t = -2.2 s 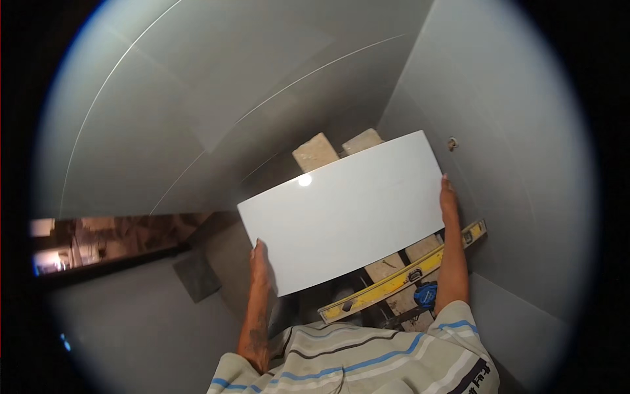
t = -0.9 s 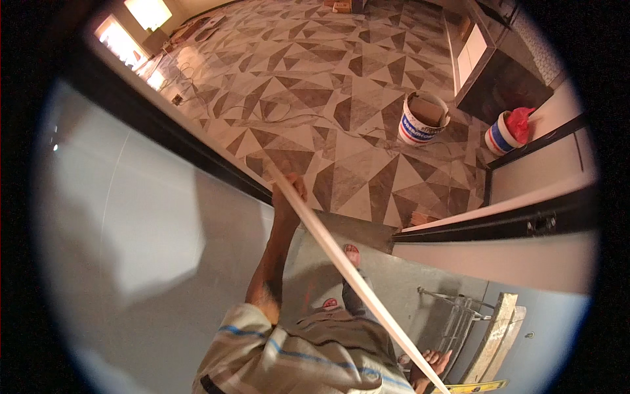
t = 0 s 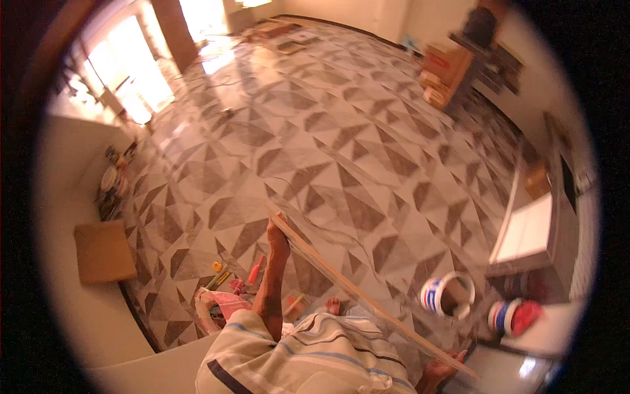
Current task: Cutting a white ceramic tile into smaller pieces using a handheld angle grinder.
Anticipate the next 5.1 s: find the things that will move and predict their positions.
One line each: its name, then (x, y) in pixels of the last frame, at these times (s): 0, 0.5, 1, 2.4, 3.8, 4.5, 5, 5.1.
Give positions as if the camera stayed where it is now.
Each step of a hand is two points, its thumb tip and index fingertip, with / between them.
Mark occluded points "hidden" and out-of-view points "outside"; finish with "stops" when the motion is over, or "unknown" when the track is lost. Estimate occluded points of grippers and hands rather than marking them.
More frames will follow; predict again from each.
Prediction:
large white ceramic tile: (364, 300) (304, 176) (225, 130) (158, 84) (146, 65) (144, 59) stops
left hand: (273, 213)/(277, 221) (201, 226)/(203, 219) (176, 200)/(184, 202) (131, 110)/(131, 116) (127, 83)/(129, 86) (128, 74)/(130, 77) stops
right hand: (446, 356)/(460, 350) (403, 136)/(394, 137) (272, 73)/(269, 82) (186, 57)/(185, 62) (163, 47)/(163, 50) (157, 44)/(158, 46) (151, 44)/(153, 45) (149, 45)/(151, 46)

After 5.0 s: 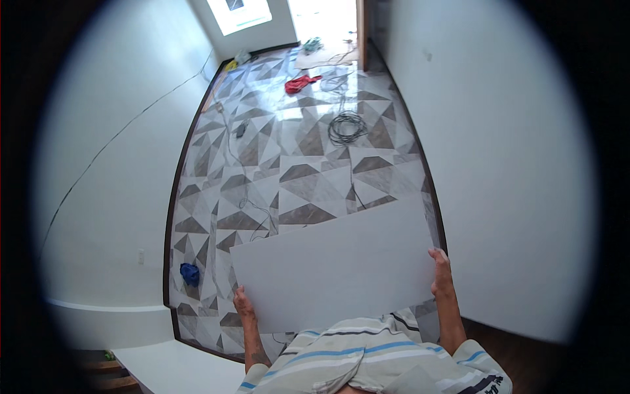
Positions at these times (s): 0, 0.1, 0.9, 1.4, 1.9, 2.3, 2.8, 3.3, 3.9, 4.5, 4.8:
large white ceramic tile: (337, 271) (326, 245) (288, 89) (292, 52) (300, 31) (306, 20) (315, 9) (319, 4) (323, 5) (324, 14) (329, 18)
left hand: (237, 287)/(244, 285) (237, 279)/(245, 278) (224, 116)/(227, 123) (239, 74)/(243, 80) (261, 41)/(263, 46) (267, 30)/(269, 35) (284, 18)/(286, 22) (291, 8)/(292, 12) (299, 5)/(298, 9) (308, 12)/(306, 16) (316, 14)/(313, 16)
right hand: (432, 250)/(428, 246) (415, 213)/(415, 211) (342, 65)/(344, 72) (328, 32)/(331, 38) (333, 20)/(335, 25) (334, 9)/(336, 14) outside/(340, 3) outside/(342, 2) (341, 0)/(343, 5) (340, 10)/(339, 15) (343, 17)/(341, 22)

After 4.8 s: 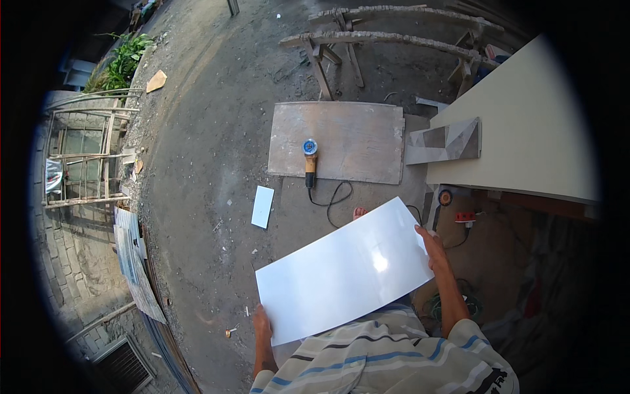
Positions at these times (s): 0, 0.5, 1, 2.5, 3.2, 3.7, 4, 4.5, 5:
large white ceramic tile: (345, 272) (314, 167) (348, 98) (352, 130) (361, 124) (354, 123) (340, 110) (339, 112) (346, 136)
orange and black angle grinder: (310, 164) (310, 164) (310, 164) (310, 164) (310, 163) (274, 208) (275, 213) (277, 210) (283, 205)
left hand: (259, 302)/(268, 308) (237, 164)/(239, 177) (318, 113)/(304, 112) (306, 131)/(300, 119) (318, 167)/(312, 164) (282, 205)/(278, 203) (279, 212)/(277, 210) (284, 212)/(280, 207) (288, 207)/(287, 203)
right hand: (416, 228)/(420, 233) (390, 173)/(388, 174) (368, 150)/(368, 145) (377, 135)/(398, 117) (373, 151)/(381, 137) (369, 109)/(369, 101) (361, 99)/(366, 94) (368, 106)/(368, 101) (391, 149)/(389, 143)

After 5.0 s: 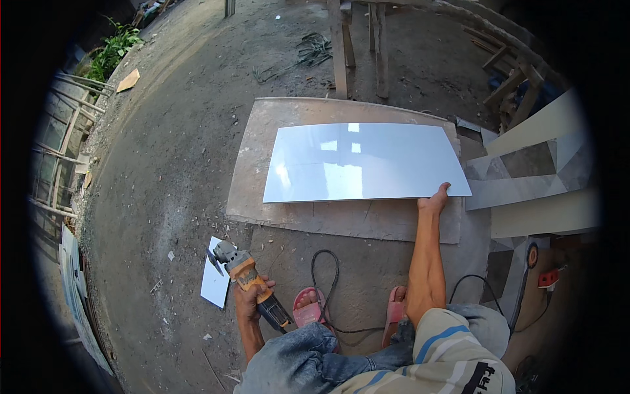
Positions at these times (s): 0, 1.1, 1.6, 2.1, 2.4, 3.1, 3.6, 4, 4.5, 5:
orange and black angle grinder: (251, 282) (270, 197) (283, 183) (315, 148) stops
left hand: (261, 286)/(259, 276) (265, 191)/(276, 186) (288, 179)/(293, 185) (322, 145)/(307, 151) stops
right hand: (450, 182)/(440, 174) (294, 245)/(273, 249) (303, 240)/(288, 230) (295, 188)/(316, 177) (301, 184)/(321, 176) stops

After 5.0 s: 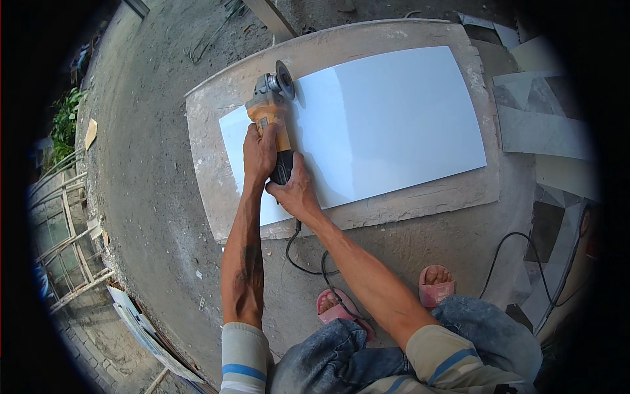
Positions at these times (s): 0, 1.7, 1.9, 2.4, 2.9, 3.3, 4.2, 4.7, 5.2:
orange and black angle grinder: (272, 125) (275, 122) (273, 120) (273, 122) (271, 127) (273, 129) (279, 143) (279, 152) (282, 158)
left hand: (274, 123)/(269, 130) (281, 110)/(266, 122) (280, 113)/(266, 123) (279, 119)/(265, 129) (278, 123)/(265, 134) (281, 124)/(264, 135) (286, 138)/(268, 149) (288, 150)/(267, 158) (290, 154)/(270, 163)
right hand: (271, 183)/(289, 159) (265, 171)/(294, 143) (266, 175)/(295, 144) (267, 183)/(294, 151) (268, 190)/(293, 157) (270, 190)/(295, 158) (277, 205)/(299, 170) (279, 217)/(303, 179) (282, 220)/(305, 183)

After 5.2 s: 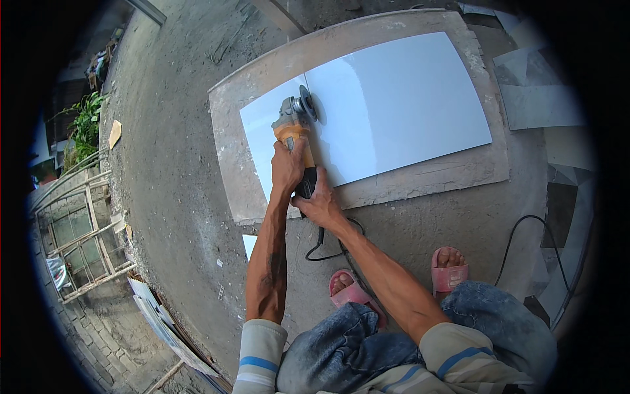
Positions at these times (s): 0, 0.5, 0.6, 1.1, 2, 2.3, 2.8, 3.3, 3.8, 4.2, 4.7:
orange and black angle grinder: (296, 142) (298, 150) (301, 151) (295, 160) (306, 177) (306, 185) (314, 195) (317, 203) (317, 222) (248, 248) (249, 266)
small white cut tile piece: hidden hidden hidden hidden hidden hidden hidden hidden (284, 149) (284, 149) (273, 138)
left hand: (303, 138)/(286, 148) (306, 147)/(288, 155) (307, 149)/(290, 158) (308, 156)/(289, 164) (312, 181)/(302, 180) (316, 187)/(301, 188) (322, 194)/(303, 198) (326, 203)/(308, 206) (325, 223)/(308, 222) (257, 245)/(251, 238) (254, 266)/(249, 259)
right hand: (295, 198)/(318, 166) (297, 207)/(317, 179) (298, 209)/(318, 182) (299, 219)/(320, 185) (306, 236)/(324, 205) (307, 243)/(326, 213) (312, 251)/(330, 221) (317, 259)/(335, 225) (317, 274)/(339, 235) (307, 197)/(312, 187) (278, 140)/(300, 136)

